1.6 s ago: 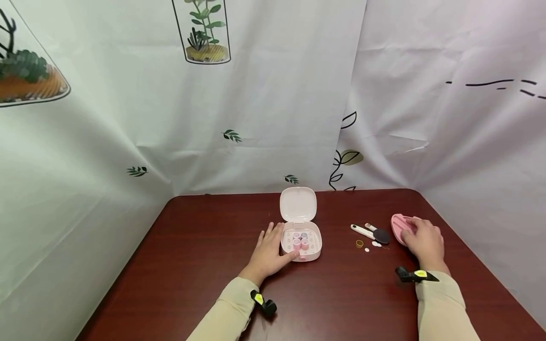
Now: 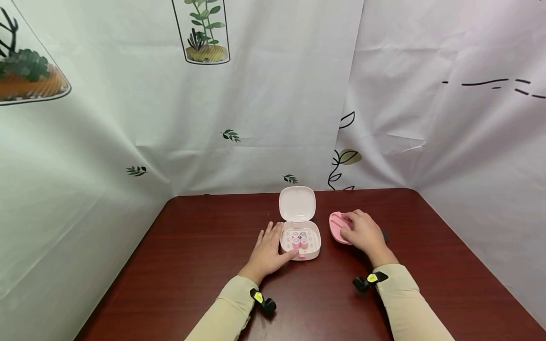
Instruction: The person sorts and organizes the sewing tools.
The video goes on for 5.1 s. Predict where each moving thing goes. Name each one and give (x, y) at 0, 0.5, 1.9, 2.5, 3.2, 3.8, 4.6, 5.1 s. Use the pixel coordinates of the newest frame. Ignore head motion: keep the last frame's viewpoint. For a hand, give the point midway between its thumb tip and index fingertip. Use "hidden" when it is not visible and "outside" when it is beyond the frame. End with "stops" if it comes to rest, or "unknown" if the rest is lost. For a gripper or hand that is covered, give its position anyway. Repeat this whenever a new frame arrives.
pink divided tray insert: (342, 227) (327, 232) (295, 238) stops
right hand: (342, 224) (325, 228) (293, 233) (291, 234) (290, 234) (333, 218) (358, 231) (358, 226)

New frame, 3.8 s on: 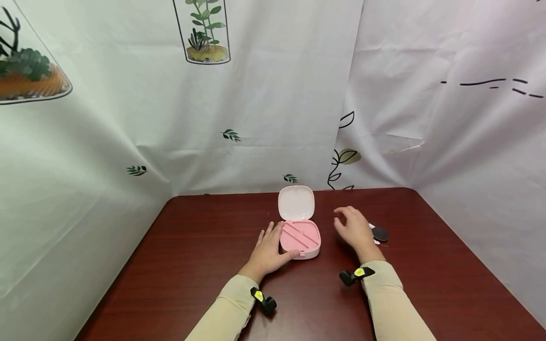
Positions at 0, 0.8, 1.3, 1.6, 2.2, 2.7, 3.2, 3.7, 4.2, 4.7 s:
white thread snips with dark cap: (362, 229) (360, 228) (358, 224) (356, 220) (340, 218) (318, 220) (303, 223) (294, 227) stops
right hand: (333, 217) (357, 230) (357, 225) (355, 222) (338, 219) (313, 221) (298, 226) (288, 229) (286, 230) (286, 235)

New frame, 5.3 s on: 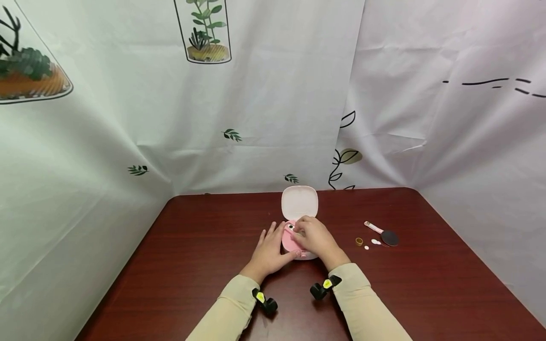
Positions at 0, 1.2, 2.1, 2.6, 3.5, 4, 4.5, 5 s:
white thread snips with dark cap: (293, 229) (304, 236) stops
small needle tube: (373, 227) hidden (369, 222) (352, 217) (316, 217) (304, 225) stops
right hand: (289, 237) (365, 218) (369, 223) (352, 219) (314, 221) (304, 230) (301, 232) (299, 230)

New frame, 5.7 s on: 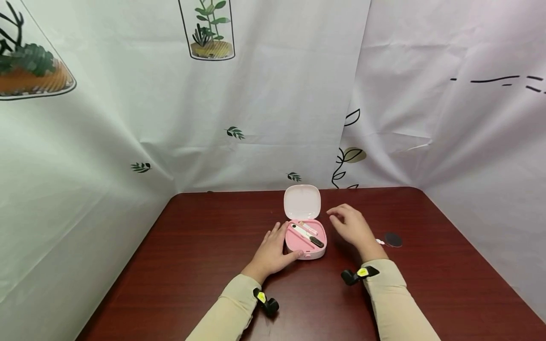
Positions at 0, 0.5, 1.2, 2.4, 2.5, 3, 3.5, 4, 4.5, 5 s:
gold thimble ring: (362, 240) (362, 240) (361, 241) (318, 223) (317, 223) (311, 223) stops
right hand: (327, 216) (353, 228) (359, 246) (314, 229) (313, 229) (308, 228) (306, 227) (319, 223) (361, 240) (369, 250)

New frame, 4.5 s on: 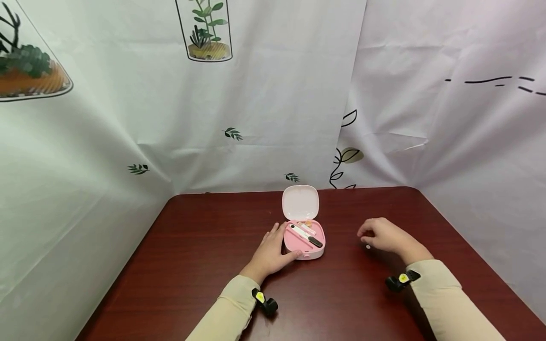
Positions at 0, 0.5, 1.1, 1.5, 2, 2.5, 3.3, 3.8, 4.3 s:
small white button: (368, 246) (367, 247) hidden hidden hidden hidden hidden hidden (288, 232)
right hand: (359, 240) (367, 250) (365, 244) (338, 234) (302, 234) (288, 235) (288, 239) (287, 240) (305, 223)

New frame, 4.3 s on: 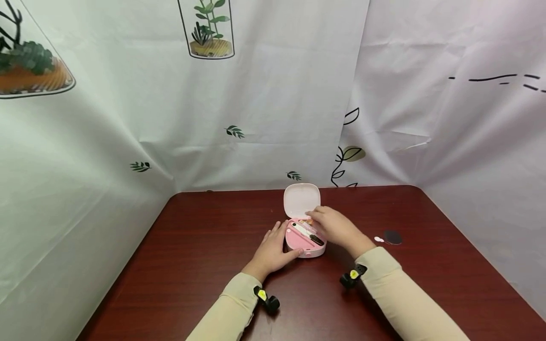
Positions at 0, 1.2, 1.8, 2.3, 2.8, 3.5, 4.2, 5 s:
white needle threader: (379, 239) (379, 238) (359, 229) (317, 226) (296, 232) (293, 234) stops
right hand: (307, 221) (376, 243) (357, 233) (315, 230) (294, 237) (292, 239) (290, 238) (371, 222)

